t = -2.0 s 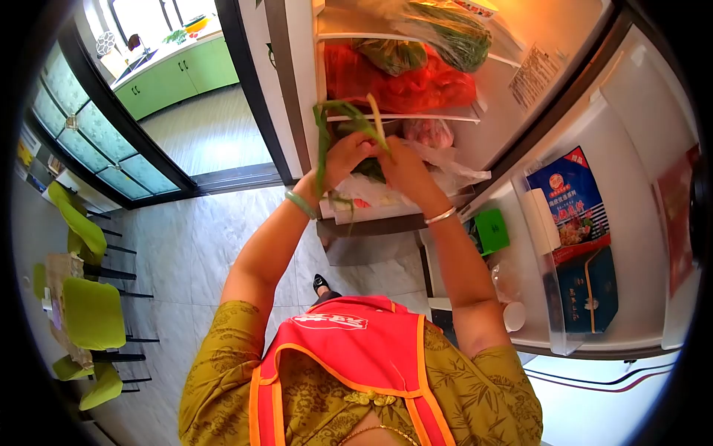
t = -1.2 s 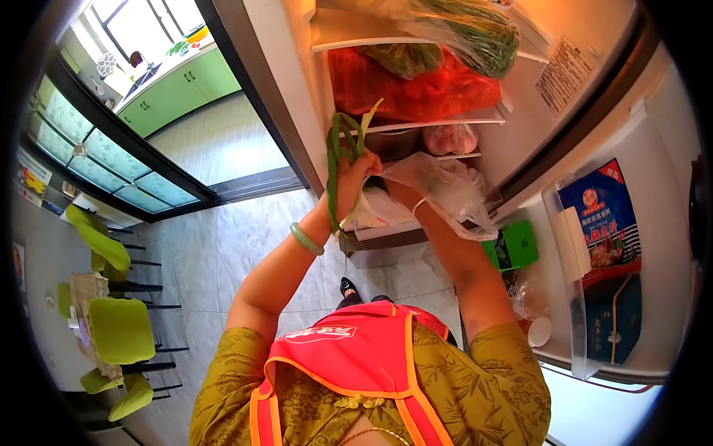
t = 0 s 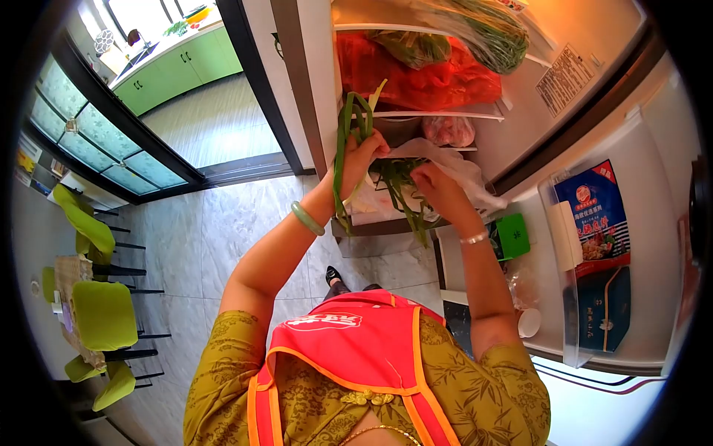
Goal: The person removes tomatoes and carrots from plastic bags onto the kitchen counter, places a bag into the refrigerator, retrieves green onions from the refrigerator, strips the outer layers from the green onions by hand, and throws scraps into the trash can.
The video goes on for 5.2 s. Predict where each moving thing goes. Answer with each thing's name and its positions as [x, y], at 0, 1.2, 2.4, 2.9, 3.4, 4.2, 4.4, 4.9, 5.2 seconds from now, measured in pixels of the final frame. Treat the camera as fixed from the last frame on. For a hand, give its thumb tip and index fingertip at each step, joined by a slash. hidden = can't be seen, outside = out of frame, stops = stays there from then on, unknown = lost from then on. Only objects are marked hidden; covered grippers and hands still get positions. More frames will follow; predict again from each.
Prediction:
bunch of green onions: [351, 139] [355, 138] [381, 161] [177, 267] [168, 287] [361, 209] [361, 189] [355, 190] [359, 198]
thin plastic bag of green onions: [421, 178] [422, 180] [437, 173] [421, 175] [412, 171] [408, 163] [404, 171] [395, 166] [393, 167]
left hand: [378, 134]/[383, 144] [381, 139]/[385, 148] [408, 172]/[415, 166] [151, 278]/[165, 275] [156, 267]/[164, 270] [383, 199]/[377, 185] [382, 183]/[379, 178] [374, 185]/[374, 185] [378, 191]/[374, 181]
right hand: [418, 179]/[417, 178] [409, 155]/[412, 151] [434, 161]/[428, 162] [446, 161]/[438, 158] [418, 191]/[414, 184] [429, 208]/[435, 151] [419, 217]/[425, 167] [395, 176]/[395, 165] [407, 184]/[399, 165]

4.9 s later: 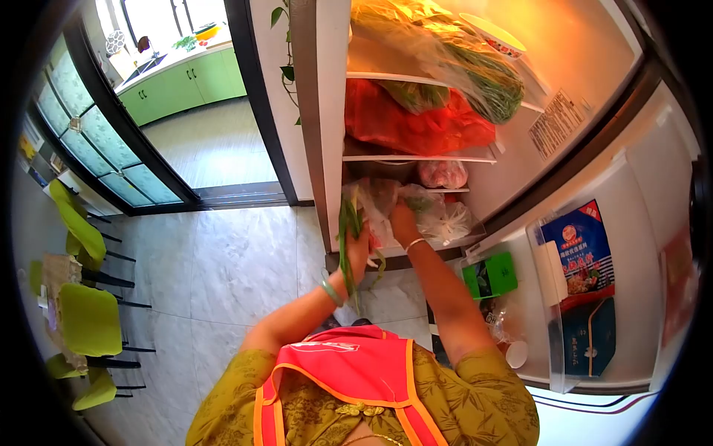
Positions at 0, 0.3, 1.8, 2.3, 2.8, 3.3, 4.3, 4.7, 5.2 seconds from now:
bunch of green onions: [352, 229] [355, 237] [281, 285] [282, 285] [301, 286] [296, 275] [248, 270] [259, 253] [271, 254]
thin plastic bag of green onions: [390, 206] [388, 207] [405, 208] [424, 206] hidden hidden hidden hidden hidden
clear fridge compartment flap: [401, 250] [401, 250] [401, 250] [401, 250] [401, 250] [401, 250] [404, 203] stops
left hand: [370, 225]/[370, 225] [374, 230]/[370, 220] [295, 283]/[298, 272] [294, 283]/[295, 272] [315, 286]/[318, 274] [311, 278]/[313, 267] [260, 265]/[260, 256] [269, 243]/[271, 238] [272, 240]/[279, 230]
right hand: [389, 215]/[390, 204] [401, 223]/[394, 205] [391, 217]/[388, 208] [448, 238]/[450, 231] [445, 242]/[450, 233] [434, 225]/[444, 214] [395, 198]/[399, 199] [403, 277]/[403, 279] [510, 372]/[505, 365]

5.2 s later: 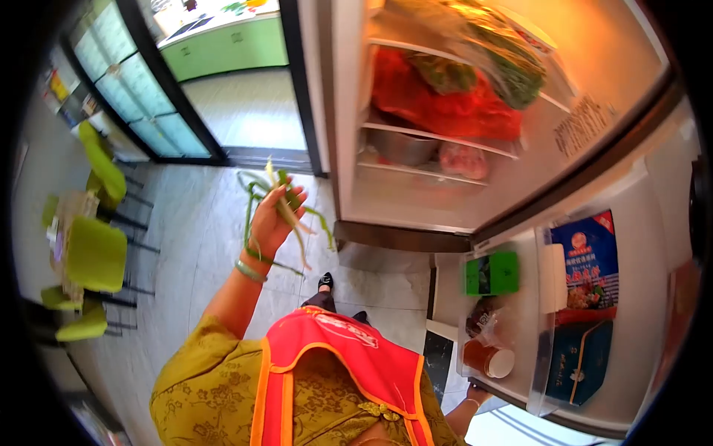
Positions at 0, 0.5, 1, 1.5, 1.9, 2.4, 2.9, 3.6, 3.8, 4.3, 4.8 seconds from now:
bunch of green onions: [276, 201] [221, 181] [169, 161] [158, 138] [165, 119] [214, 80] [226, 57] [244, 25] outside [274, 8] [274, 8]
refrigerator door: [585, 312] [568, 303] [411, 287] [209, 146] hidden hidden hidden hidden hidden hidden hidden
green onion leaf scrap: hidden hidden hidden hidden [169, 113] [217, 68] [253, 41] [253, 26] [250, 22] [247, 16] [210, 30]
left hand: [280, 187]/[289, 180] [190, 174]/[198, 167] [128, 155]/[134, 149] [130, 117]/[133, 112] [147, 90]/[150, 87] [195, 49]/[198, 48] [219, 32]/[222, 31] [235, 8]/[237, 8] outside [225, 37]/[225, 39] [205, 78]/[206, 76]
right hand: [493, 384]/[490, 376] [441, 381]/[432, 372] [325, 302]/[320, 301] [164, 143]/[166, 142] [176, 99]/[174, 105] [218, 63]/[216, 64] [254, 37]/[254, 38] [255, 23]/[255, 25] [253, 18]/[253, 20] [247, 14]/[247, 16] [208, 29]/[208, 31]

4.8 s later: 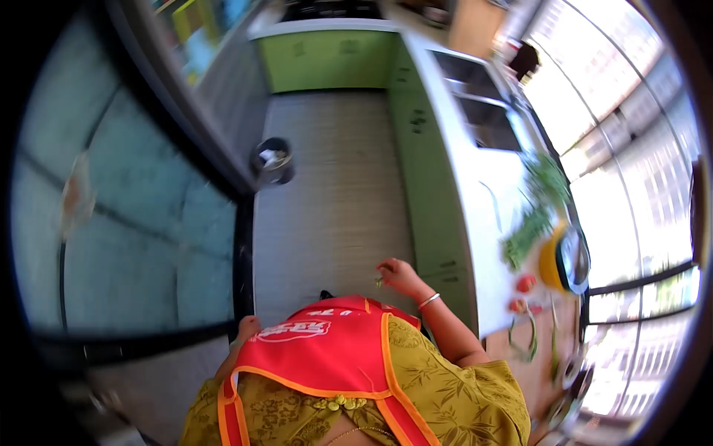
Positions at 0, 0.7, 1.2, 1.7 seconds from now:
green onion leaf scrap: [380, 280] [256, 107] hidden hidden
left hand: [259, 322]/[259, 326] [276, 335]/[276, 335] [283, 333]/[283, 334] [314, 401]/[323, 400]
right hand: [382, 269]/[380, 268] [256, 96]/[259, 93] [257, 246]/[259, 245] [236, 348]/[239, 345]

